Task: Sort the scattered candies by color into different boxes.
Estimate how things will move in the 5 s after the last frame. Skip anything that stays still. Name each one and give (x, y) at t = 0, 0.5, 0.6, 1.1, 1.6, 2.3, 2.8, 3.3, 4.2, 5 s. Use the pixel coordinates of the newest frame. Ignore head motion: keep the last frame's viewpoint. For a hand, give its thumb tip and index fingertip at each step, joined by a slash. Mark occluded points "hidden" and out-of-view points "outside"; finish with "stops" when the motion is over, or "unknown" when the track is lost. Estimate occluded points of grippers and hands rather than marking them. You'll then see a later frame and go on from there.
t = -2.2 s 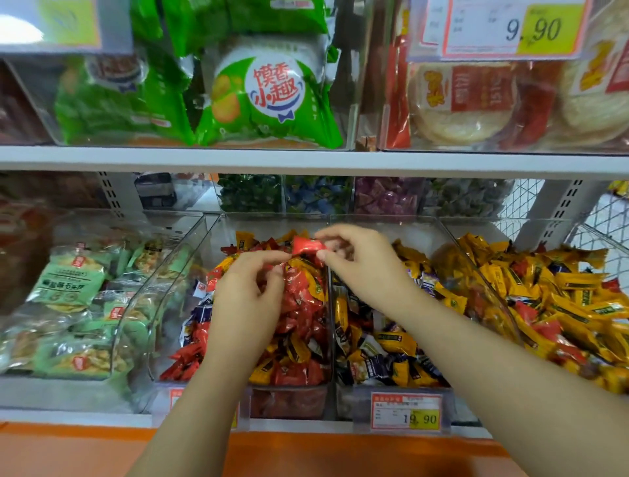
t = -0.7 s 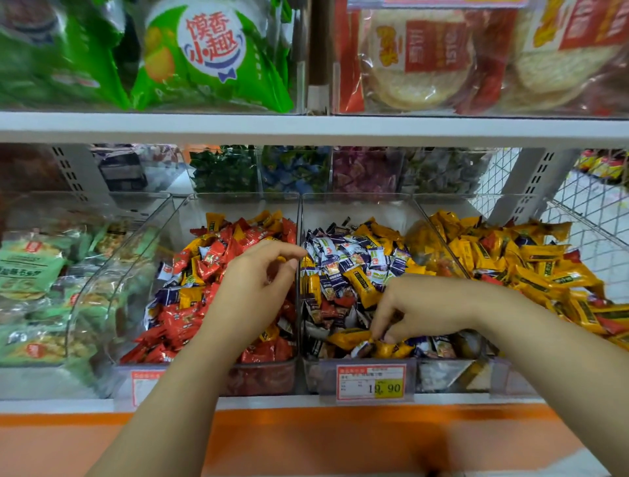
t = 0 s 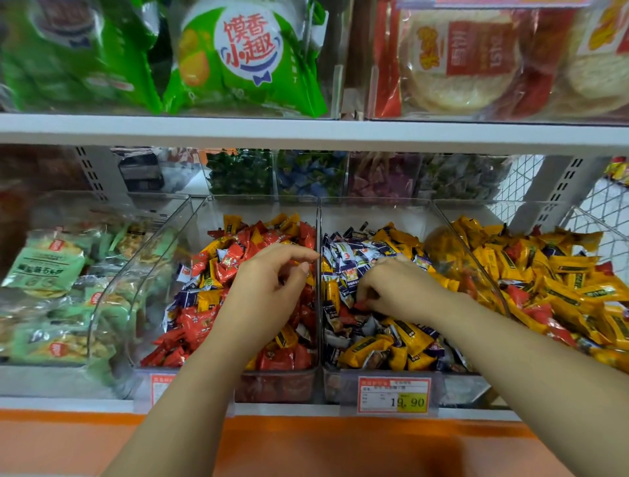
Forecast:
red wrapped candy: (347, 317) (349, 324) (346, 322) (344, 331) (352, 250) hidden hidden hidden hidden hidden
left hand: (305, 263)/(322, 254) (305, 266)/(324, 258) (303, 265)/(322, 256) (303, 265)/(322, 256) (287, 254)/(303, 244) (326, 268)/(346, 259) (475, 350)/(484, 339) (413, 326)/(416, 330) (407, 322)/(408, 320) (439, 319)/(451, 320)
right hand: (360, 297)/(353, 297) (344, 323)/(338, 319) (344, 321)/(335, 318) (341, 334)/(333, 328) (350, 253)/(351, 251) (441, 252)/(427, 246) (490, 316)/(471, 297) (496, 326)/(479, 310) (502, 317)/(485, 300) (502, 315)/(483, 299)

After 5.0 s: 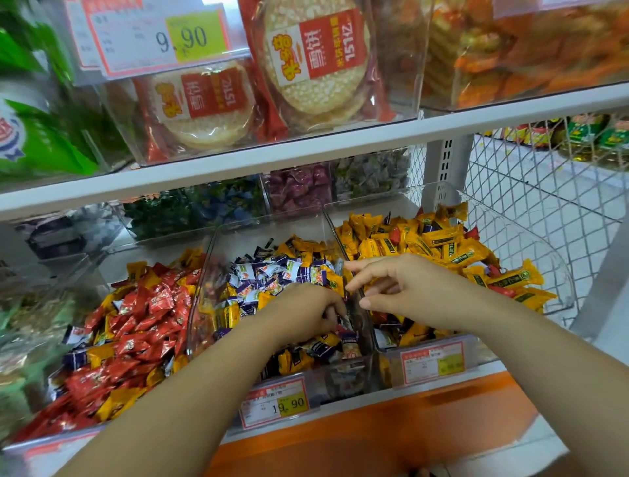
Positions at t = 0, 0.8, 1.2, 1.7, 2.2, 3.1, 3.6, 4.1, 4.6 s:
red wrapped candy: hidden (333, 282) (313, 308) (335, 315) (338, 295) (325, 290) (155, 292) hidden hidden
left hand: (332, 315)/(346, 313) (324, 274)/(337, 281) (306, 296)/(323, 304) (326, 301)/(338, 310) (325, 279)/(336, 277) (335, 297)/(337, 287) (170, 291)/(160, 278) (215, 283)/(216, 263) (321, 315)/(334, 312)
right hand: (356, 301)/(339, 290) (356, 301)/(339, 288) (356, 302)/(339, 289) (357, 301)/(339, 290) (356, 302)/(338, 290) (350, 294)/(334, 285) (315, 289)/(312, 280) (330, 284)/(322, 274) (350, 293)/(336, 282)

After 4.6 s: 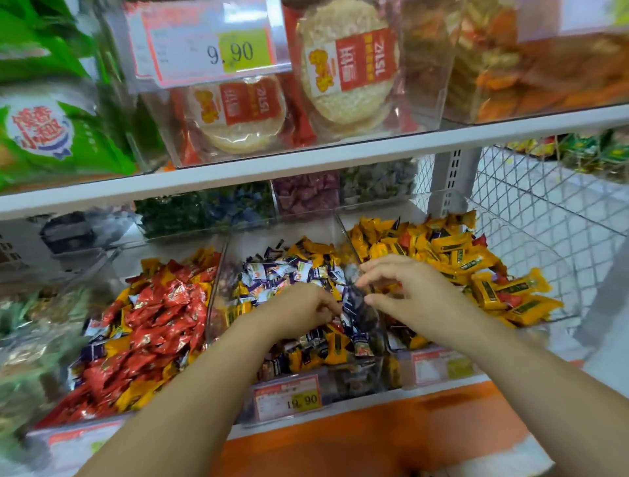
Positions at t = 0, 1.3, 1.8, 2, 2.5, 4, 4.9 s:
left hand: (332, 315)/(344, 313) (146, 286)/(155, 295) (221, 276)/(228, 274) (300, 274)/(307, 272) (319, 325)/(335, 328) (328, 301)/(329, 287) (155, 296)/(159, 278)
right hand: (364, 295)/(350, 283) (269, 294)/(259, 291) (333, 273)/(323, 269) (357, 273)/(348, 265) (356, 280)/(348, 266) (356, 279)/(347, 265) (341, 286)/(339, 278)

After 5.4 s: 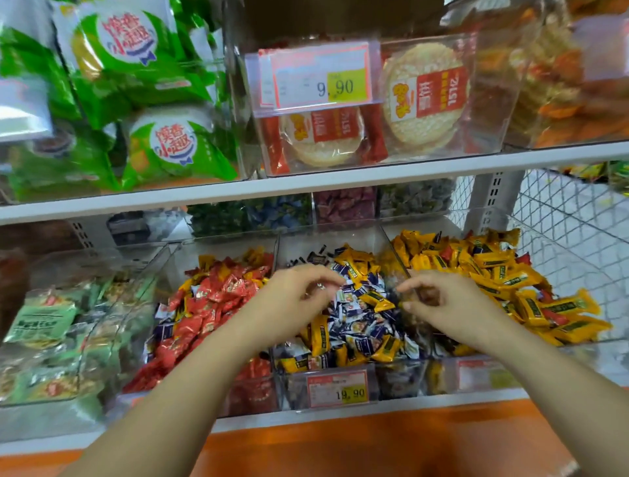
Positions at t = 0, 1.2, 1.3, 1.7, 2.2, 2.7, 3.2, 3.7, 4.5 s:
red wrapped candy: hidden hidden hidden (352, 361) (363, 360) (368, 352) (341, 292) hidden hidden
left hand: (335, 288)/(347, 282) (358, 344)/(378, 358) (355, 344)/(377, 351) (351, 342)/(372, 333) (352, 363)/(372, 348) (369, 359)/(379, 347) (349, 304)/(352, 286) (227, 336)/(229, 302) (276, 287)/(288, 281)
right hand: (402, 304)/(393, 289) (409, 311)/(398, 295) (410, 310)/(398, 295) (409, 311)/(396, 294) (408, 311)/(396, 294) (409, 311)/(397, 295) (391, 294)/(383, 280) (305, 334)/(295, 334) (346, 300)/(327, 294)

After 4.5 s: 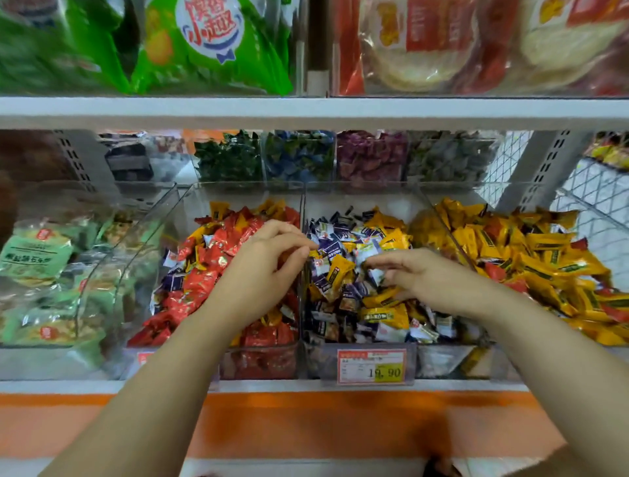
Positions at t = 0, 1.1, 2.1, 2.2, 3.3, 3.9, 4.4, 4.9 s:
yellow wrapped candy: hidden hidden (413, 289) (413, 289) (399, 290) (457, 227) (476, 239) hidden
left hand: (307, 248)/(319, 242) (308, 260)/(318, 257) (327, 234)/(337, 224) (326, 235)/(336, 225) (319, 245)/(333, 238) (327, 242)/(340, 232) (325, 243)/(337, 234) (320, 245)/(331, 237)
right hand: (383, 271)/(359, 261) (389, 269)/(369, 256) (478, 241)/(469, 209) (440, 251)/(426, 227) (408, 304)/(374, 276) (436, 232)/(434, 197) (444, 244)/(438, 226) (389, 314)/(371, 302)

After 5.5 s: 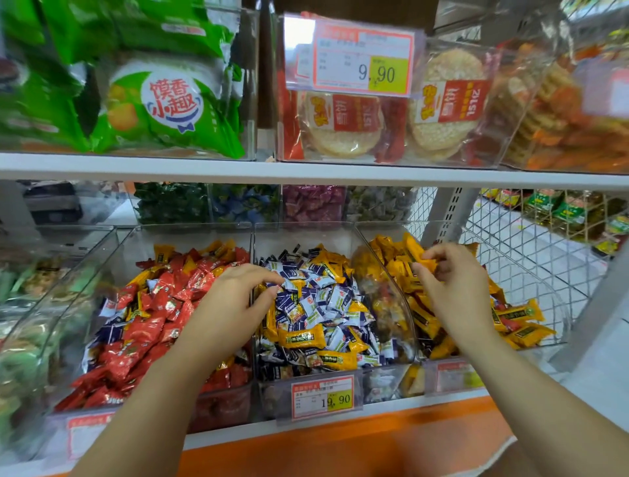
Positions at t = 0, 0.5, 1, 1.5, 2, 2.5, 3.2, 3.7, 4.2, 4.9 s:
yellow candy with black label: (302, 337) (302, 337) (278, 331) (283, 318) (432, 269) hidden hidden hidden hidden hidden
handful of yellow candies: hidden hidden hidden hidden (335, 263) (335, 263) (337, 270) (339, 271) (341, 260) (430, 247)
left hand: (274, 283)/(285, 274) (272, 282)/(283, 274) (257, 276)/(268, 265) (264, 278)/(275, 268) (281, 275)/(292, 266) (333, 267)/(339, 256) (335, 279)/(343, 251) (341, 285)/(348, 257) (345, 273)/(351, 250) (425, 247)/(431, 224)
right hand: (413, 264)/(417, 257) (310, 328)/(300, 311) (266, 335)/(253, 286) (285, 327)/(278, 305) (420, 275)/(421, 257) (384, 287)/(381, 272) (384, 286)/(378, 267) (384, 287)/(379, 266) (386, 288)/(380, 266) (457, 259)/(452, 253)

